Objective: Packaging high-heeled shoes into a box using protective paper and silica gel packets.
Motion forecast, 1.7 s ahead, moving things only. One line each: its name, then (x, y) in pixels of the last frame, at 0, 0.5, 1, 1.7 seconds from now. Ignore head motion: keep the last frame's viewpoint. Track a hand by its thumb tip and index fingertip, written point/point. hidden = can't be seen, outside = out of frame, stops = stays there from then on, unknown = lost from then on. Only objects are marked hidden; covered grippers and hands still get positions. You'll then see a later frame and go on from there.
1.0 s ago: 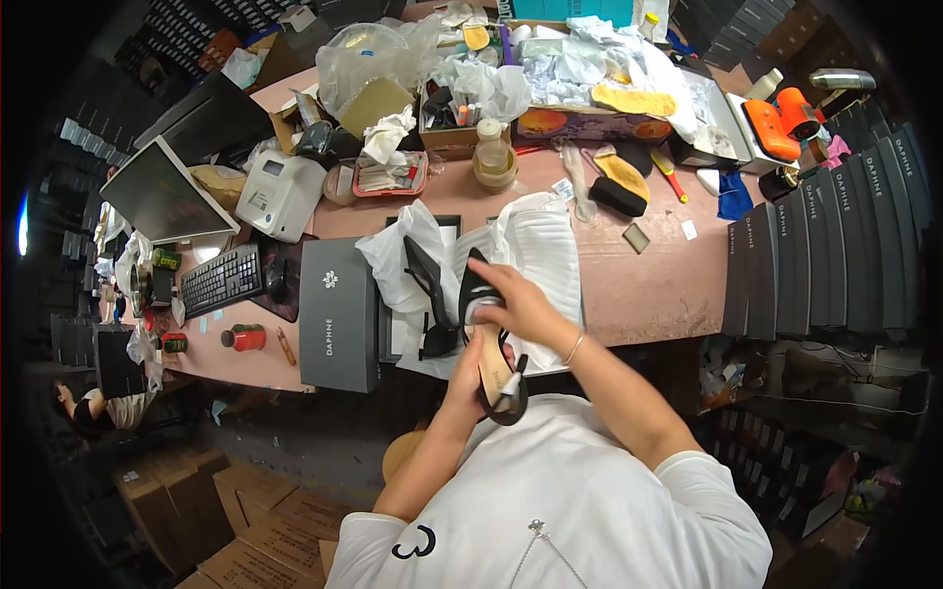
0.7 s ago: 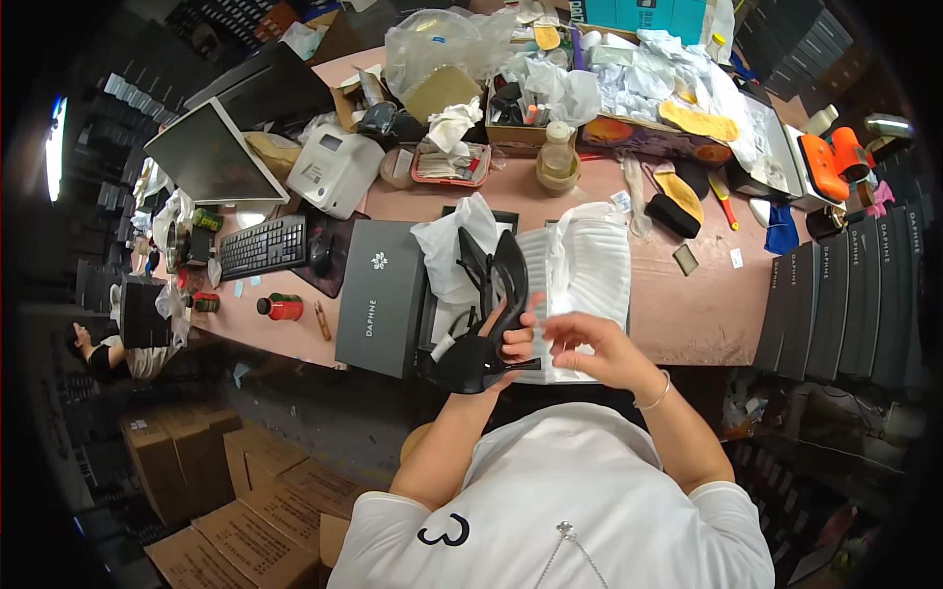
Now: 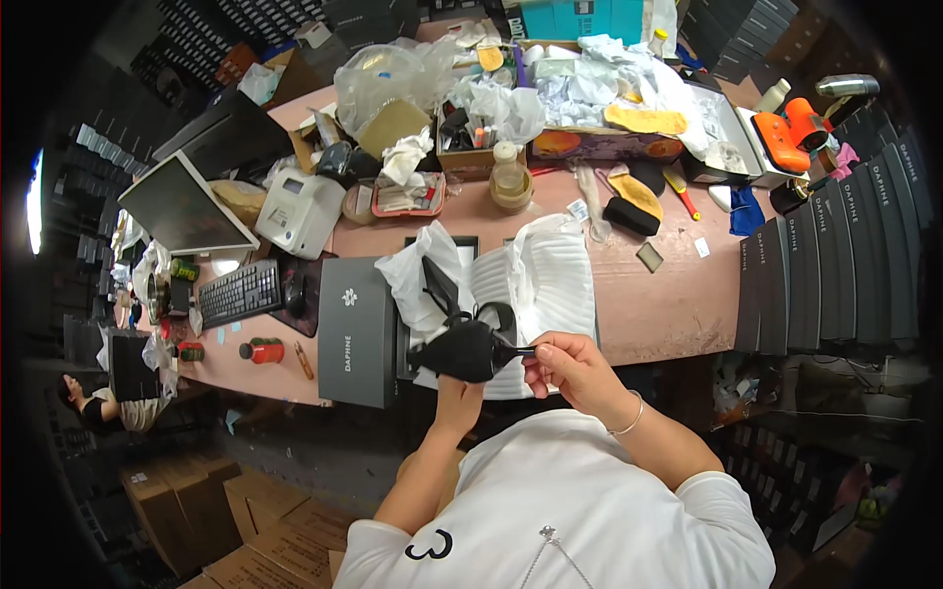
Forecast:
black high-heeled shoe: (471, 346) (489, 325) (533, 310) (572, 293)
left hand: (487, 369)/(482, 339) (484, 332)/(494, 317) (468, 357)/(456, 342) (576, 299)/(579, 294)
right hand: (538, 350)/(524, 366) (519, 370)/(513, 324) (559, 358)/(540, 340) (626, 235)/(629, 223)

